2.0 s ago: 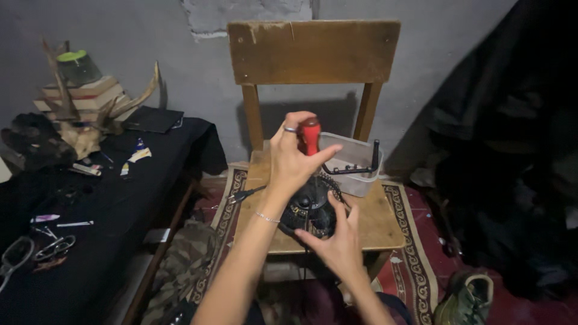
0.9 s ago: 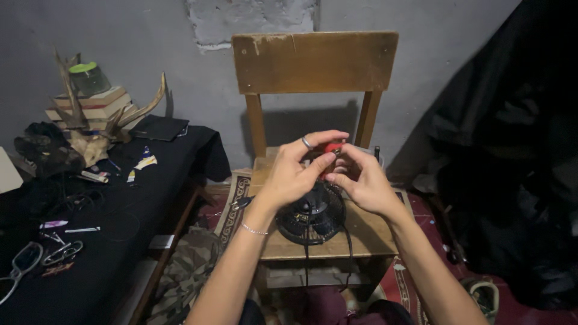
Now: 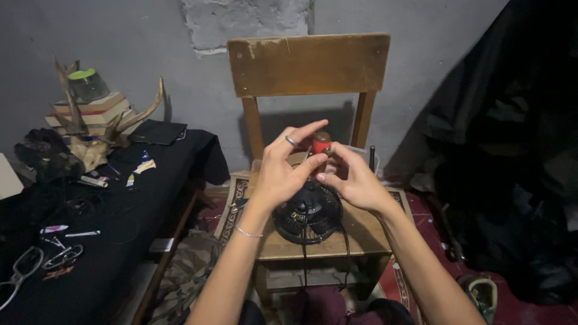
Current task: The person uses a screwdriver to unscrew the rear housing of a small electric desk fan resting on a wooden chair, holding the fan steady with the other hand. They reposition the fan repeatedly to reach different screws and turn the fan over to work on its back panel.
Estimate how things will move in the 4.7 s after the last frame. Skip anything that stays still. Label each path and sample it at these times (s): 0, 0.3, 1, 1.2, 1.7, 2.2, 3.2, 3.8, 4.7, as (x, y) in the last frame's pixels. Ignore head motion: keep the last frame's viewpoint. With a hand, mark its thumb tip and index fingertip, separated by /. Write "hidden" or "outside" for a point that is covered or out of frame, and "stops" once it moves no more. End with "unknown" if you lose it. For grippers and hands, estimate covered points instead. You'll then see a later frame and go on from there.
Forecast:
red-handled screwdriver: (321, 153) (318, 156) (309, 164) (307, 163) (290, 168) (267, 179) (281, 225) (280, 235) (262, 234)
tiny screw: hidden hidden hidden hidden (310, 211) (320, 203) (327, 199) hidden hidden
left hand: (324, 158)/(323, 125) (318, 156)/(319, 130) (312, 157)/(318, 125) (315, 159)/(313, 131) (291, 167)/(287, 132) (265, 174)/(239, 157) (264, 209)/(261, 199) (271, 209)/(272, 198) (262, 205)/(261, 201)
right hand: (316, 179)/(314, 152) (315, 175)/(316, 156) (310, 176)/(312, 156) (314, 192)/(317, 172) (315, 217)/(317, 207) (321, 204)/(323, 200) (333, 203)/(329, 198) (355, 163)/(355, 154) (308, 216)/(314, 204)

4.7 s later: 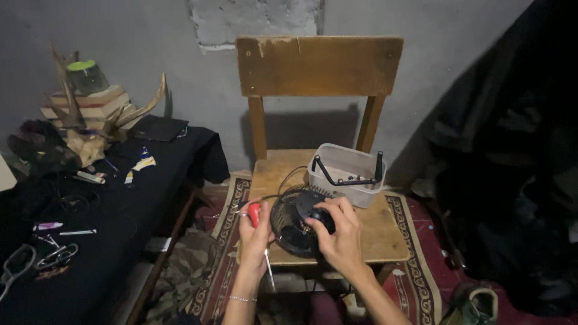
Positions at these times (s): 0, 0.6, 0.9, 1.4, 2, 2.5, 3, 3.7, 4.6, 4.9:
red-handled screwdriver: (263, 237) (268, 234) (264, 233) (263, 243) (272, 237) (275, 251) (313, 279) hidden (322, 283) (324, 278)
small black desk fan: (303, 220) (297, 202) (303, 208) (300, 212) (306, 208) (312, 211) (312, 210) (301, 200) (309, 201) (308, 201)
left hand: (264, 207)/(263, 202) (295, 237)/(282, 206) (252, 215)/(263, 194) (268, 224)/(273, 203) (299, 223)/(283, 194) (296, 226)/(290, 198) (298, 225)/(291, 197) (278, 201)/(270, 185) (298, 212)/(296, 207) (296, 213)/(294, 204)
right hand: (311, 220)/(318, 208) (311, 221)/(321, 208) (331, 206)/(330, 201) (326, 210)/(321, 205) (322, 219)/(332, 197) (261, 281)/(266, 266) (338, 297)/(335, 284) (339, 308)/(348, 298) (325, 303)/(325, 274) (326, 299)/(327, 269)

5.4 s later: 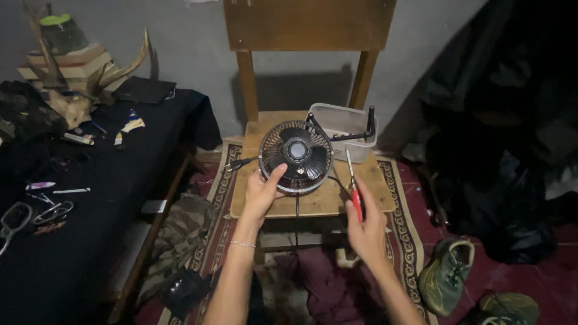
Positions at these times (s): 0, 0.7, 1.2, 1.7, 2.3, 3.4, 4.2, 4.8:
red-handled screwdriver: (355, 191) (347, 189) (289, 180) (289, 182) (314, 186) (304, 193) (317, 172) (325, 198)
small black desk fan: (295, 157) (299, 158) (307, 158) (309, 160) (305, 161) (307, 162) (325, 165) (312, 162)
left hand: (282, 167)/(286, 167) (287, 169)/(287, 167) (299, 178)/(285, 172) (302, 177)/(287, 166) (297, 184)/(276, 158) (296, 189)/(275, 159) (327, 198)/(303, 150) (314, 178)/(283, 141)
right hand: (350, 204)/(359, 178) (346, 203)/(348, 175) (301, 205)/(290, 176) (301, 206)/(291, 179) (320, 201)/(315, 174) (311, 205)/(308, 186) (317, 179)/(310, 161) (328, 208)/(315, 177)

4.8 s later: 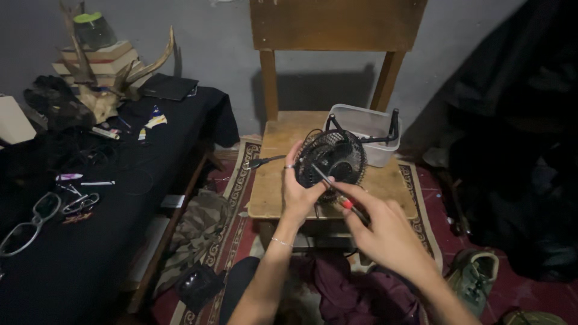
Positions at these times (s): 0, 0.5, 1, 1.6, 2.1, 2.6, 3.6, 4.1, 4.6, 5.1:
red-handled screwdriver: (344, 201) (335, 201) (340, 193) (338, 188) (340, 189) (337, 189) (328, 199) stops
right hand: (347, 212)/(335, 179) (338, 208)/(330, 179) (343, 196)/(329, 184) (346, 218)/(326, 180) (343, 199)/(353, 198) (338, 201)/(342, 192) (332, 209)/(324, 190) (334, 204)/(324, 194) (345, 213)/(326, 192) (334, 213)/(352, 199)

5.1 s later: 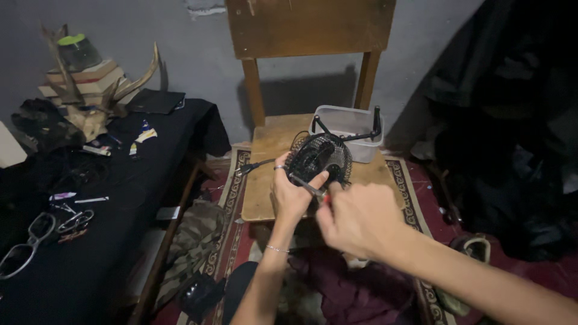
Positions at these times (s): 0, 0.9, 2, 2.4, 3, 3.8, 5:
red-handled screwdriver: (322, 197) (329, 191) (333, 189) (330, 188) (316, 181) (332, 189) (331, 192)
right hand: (325, 210)/(342, 196) (346, 208)/(328, 183) (345, 187)/(341, 191) (347, 204)/(341, 189) (350, 205)/(328, 179) (335, 190)/(330, 184) (349, 210)/(333, 187)

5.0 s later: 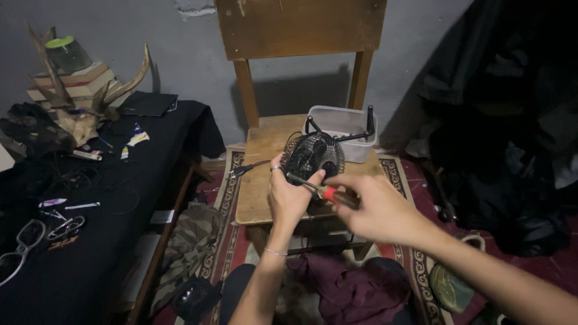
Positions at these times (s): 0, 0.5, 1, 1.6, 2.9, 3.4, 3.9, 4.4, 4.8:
red-handled screwdriver: (326, 192) (320, 190) (330, 190) (316, 181) (321, 183) (330, 197) (318, 185) (334, 188) (324, 184)
right hand: (344, 211)/(328, 187) (333, 212)/(331, 175) (339, 194)/(339, 187) (350, 210)/(323, 172) (339, 207)/(317, 188) (334, 202)/(329, 192) (346, 213)/(321, 183) (339, 191)/(353, 196) (330, 195)/(331, 183)

